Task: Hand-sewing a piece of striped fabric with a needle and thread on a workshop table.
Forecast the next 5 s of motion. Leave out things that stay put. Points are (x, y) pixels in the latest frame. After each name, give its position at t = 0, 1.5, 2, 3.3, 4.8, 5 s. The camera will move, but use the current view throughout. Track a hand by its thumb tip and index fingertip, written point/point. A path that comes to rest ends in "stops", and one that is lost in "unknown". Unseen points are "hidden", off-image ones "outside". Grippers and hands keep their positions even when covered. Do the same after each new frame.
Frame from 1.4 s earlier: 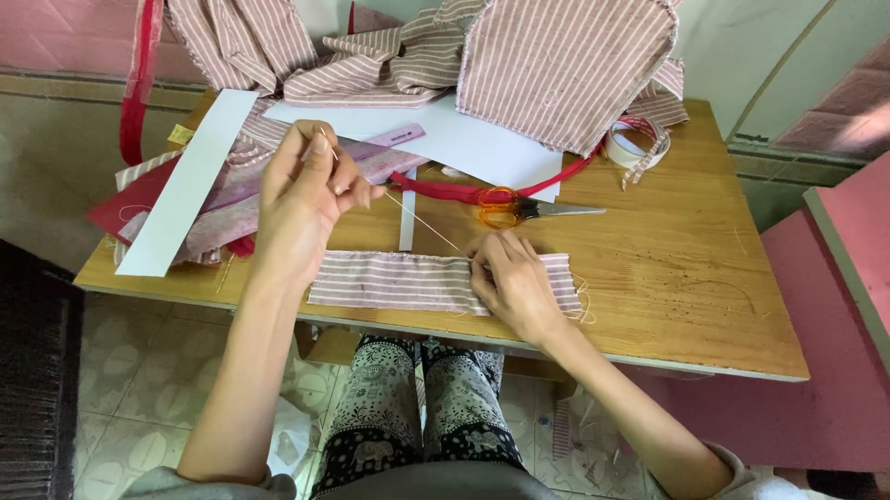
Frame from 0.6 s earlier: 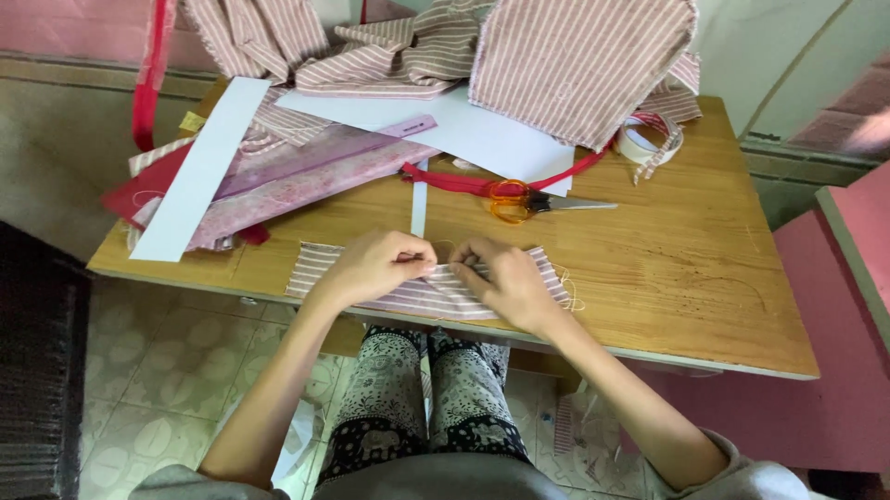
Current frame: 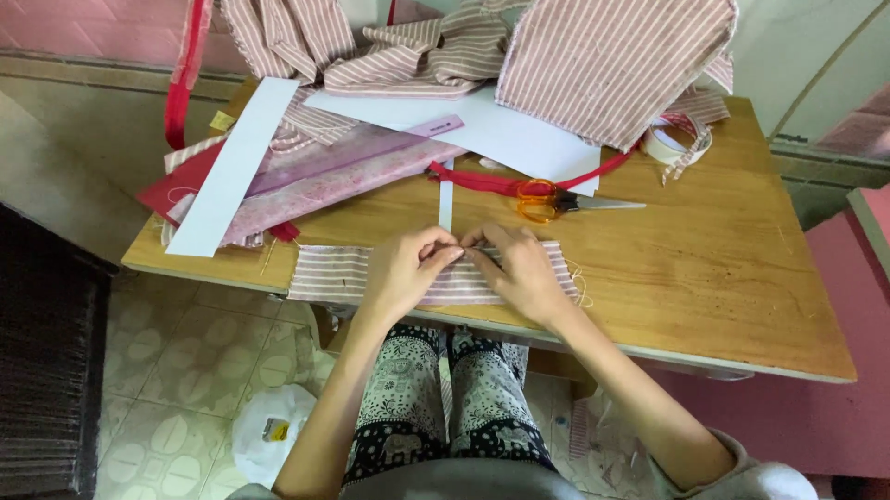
sewing needle with thread: (462, 249) (356, 167) (460, 254) (458, 249) (429, 186) (451, 243)
left hand: (456, 254)/(457, 251) (347, 174)/(370, 151) (449, 273)/(458, 270) (455, 256)/(450, 253) (429, 200)/(433, 189) (442, 256)/(445, 253)

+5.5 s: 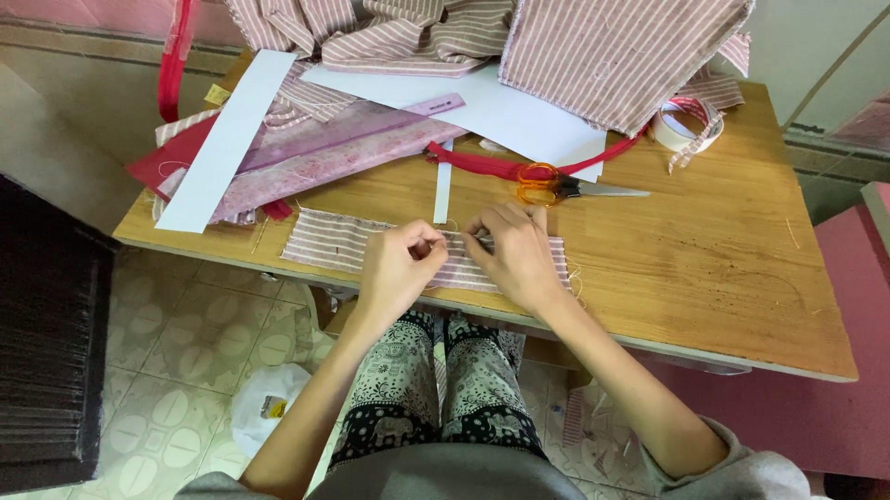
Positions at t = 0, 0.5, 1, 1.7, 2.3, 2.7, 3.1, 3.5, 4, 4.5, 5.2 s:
sewing needle with thread: (446, 242) (451, 231) (452, 232) (378, 133) (433, 211) (433, 246) (354, 233) (301, 143) (407, 191) (446, 247) (448, 239)
left hand: (445, 248)/(449, 249) (445, 235)/(449, 235) (452, 226)/(456, 228) (372, 127)/(391, 137) (425, 214)/(440, 199) (426, 249)/(436, 237) (349, 242)/(358, 259) (294, 143)/(311, 154) (400, 192)/(415, 194) (439, 259)/(445, 261) (441, 252)/(449, 255)

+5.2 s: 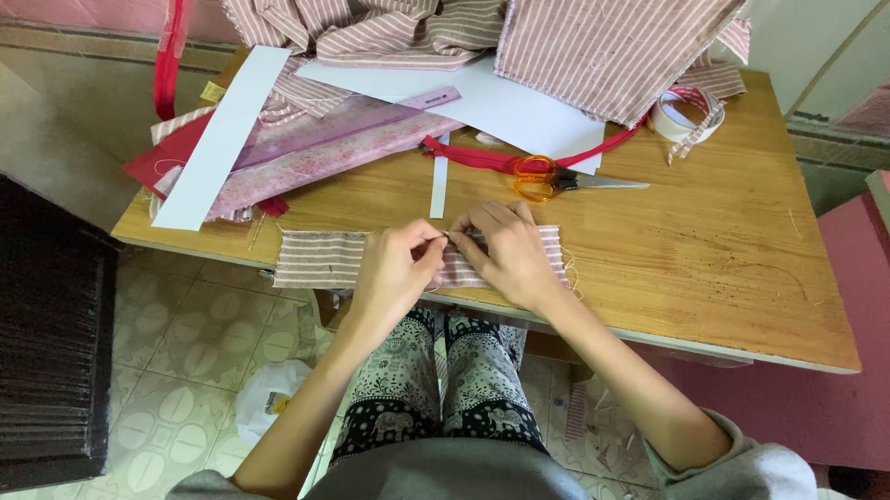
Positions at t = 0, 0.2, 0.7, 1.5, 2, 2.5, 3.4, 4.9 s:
sewing needle with thread: (445, 235) (452, 235) (453, 227) (406, 150) (361, 116) (446, 214) (448, 239) (445, 171)
left hand: (438, 248)/(446, 251) (448, 245)/(448, 243) (447, 225)/(441, 237) (396, 141)/(410, 144) (359, 123)/(372, 126) (440, 225)/(445, 218) (443, 252)/(453, 249) (443, 180)/(451, 174)

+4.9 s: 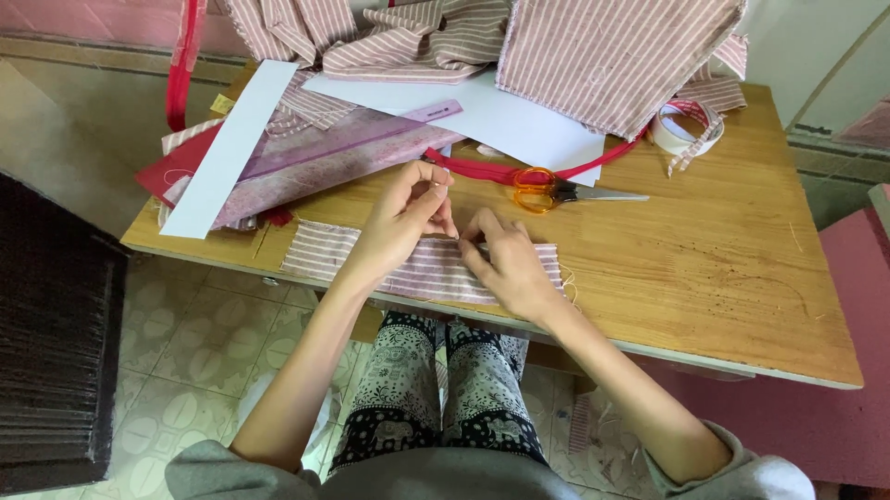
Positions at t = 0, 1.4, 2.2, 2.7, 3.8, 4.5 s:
sewing needle with thread: (444, 181) (448, 181) (449, 182) (416, 153) (467, 249) (467, 247)
left hand: (441, 189)/(450, 184) (441, 181)/(452, 174) (440, 185)/(452, 178) (408, 155)/(419, 148) (463, 258)/(466, 254) (463, 259)/(464, 253)
right hand: (462, 250)/(464, 243) (463, 259)/(464, 254) (463, 254)/(463, 251) (459, 261)/(460, 257) (468, 262)/(468, 250) (501, 251)/(500, 248)

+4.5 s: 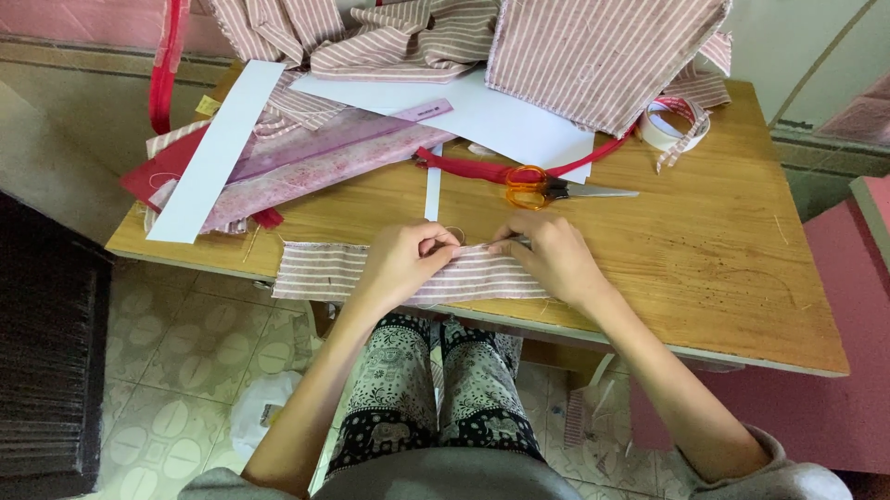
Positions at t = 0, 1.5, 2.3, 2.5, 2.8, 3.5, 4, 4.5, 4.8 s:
pink striped fabric strip: (421, 274) (418, 272) (420, 274) (422, 271) (427, 271) (426, 272) (453, 279) (462, 283) (468, 281)
sewing needle with thread: (460, 247) (450, 243) (454, 254) (460, 247) (452, 211) (448, 227) (457, 234) (473, 243) (473, 231)
left hand: (457, 259)/(458, 253) (440, 254)/(448, 253) (447, 265)/(451, 272) (455, 249)/(458, 258) (446, 203)/(437, 230) (450, 213)/(457, 221) (463, 233)/(466, 236) (478, 239)/(472, 251) (469, 228)/(468, 232)
right hand: (495, 251)/(494, 248) (463, 258)/(467, 253) (464, 260)/(468, 254) (462, 258)/(468, 252) (463, 254)/(466, 253) (469, 250)/(466, 251) (467, 241)/(475, 247) (477, 243)/(482, 238) (477, 237)/(480, 236)

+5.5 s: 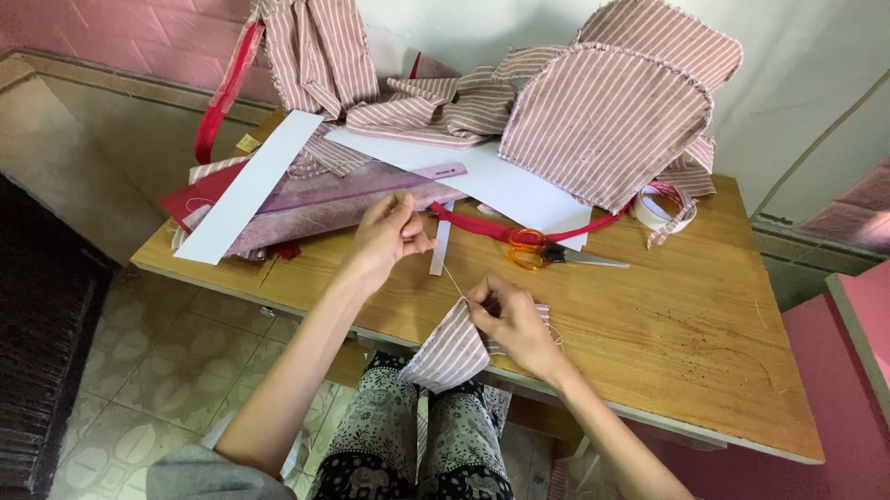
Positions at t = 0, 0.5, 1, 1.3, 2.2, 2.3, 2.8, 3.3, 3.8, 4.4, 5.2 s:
pink striped fabric strip: (470, 337) (486, 321) (459, 311) (474, 312) (456, 308) (456, 309) (455, 310) (455, 308) (462, 309) (454, 317) (456, 319)
sewing needle with thread: (409, 201) (432, 226) (456, 251) (484, 277) (484, 292) (491, 295) (484, 303) (488, 302) (496, 291) (513, 241) (507, 244)
left hand: (404, 196)/(410, 210) (454, 346)/(436, 343) (445, 272)/(461, 248) (482, 269)/(489, 271) (475, 294)/(481, 293) (482, 303)/(485, 300) (484, 308)/(484, 314) (483, 308)/(482, 314) (497, 285)/(495, 292) (512, 238)/(515, 244) (506, 233)/(512, 239)
right hand: (470, 314)/(474, 309) (492, 287)/(496, 284) (491, 297)/(498, 294) (509, 308)/(520, 304) (504, 302)/(506, 297) (502, 303)/(505, 297) (501, 301)/(502, 299) (495, 308)/(497, 304) (505, 296)/(507, 297) (497, 319)/(498, 312) (494, 311)/(495, 309)

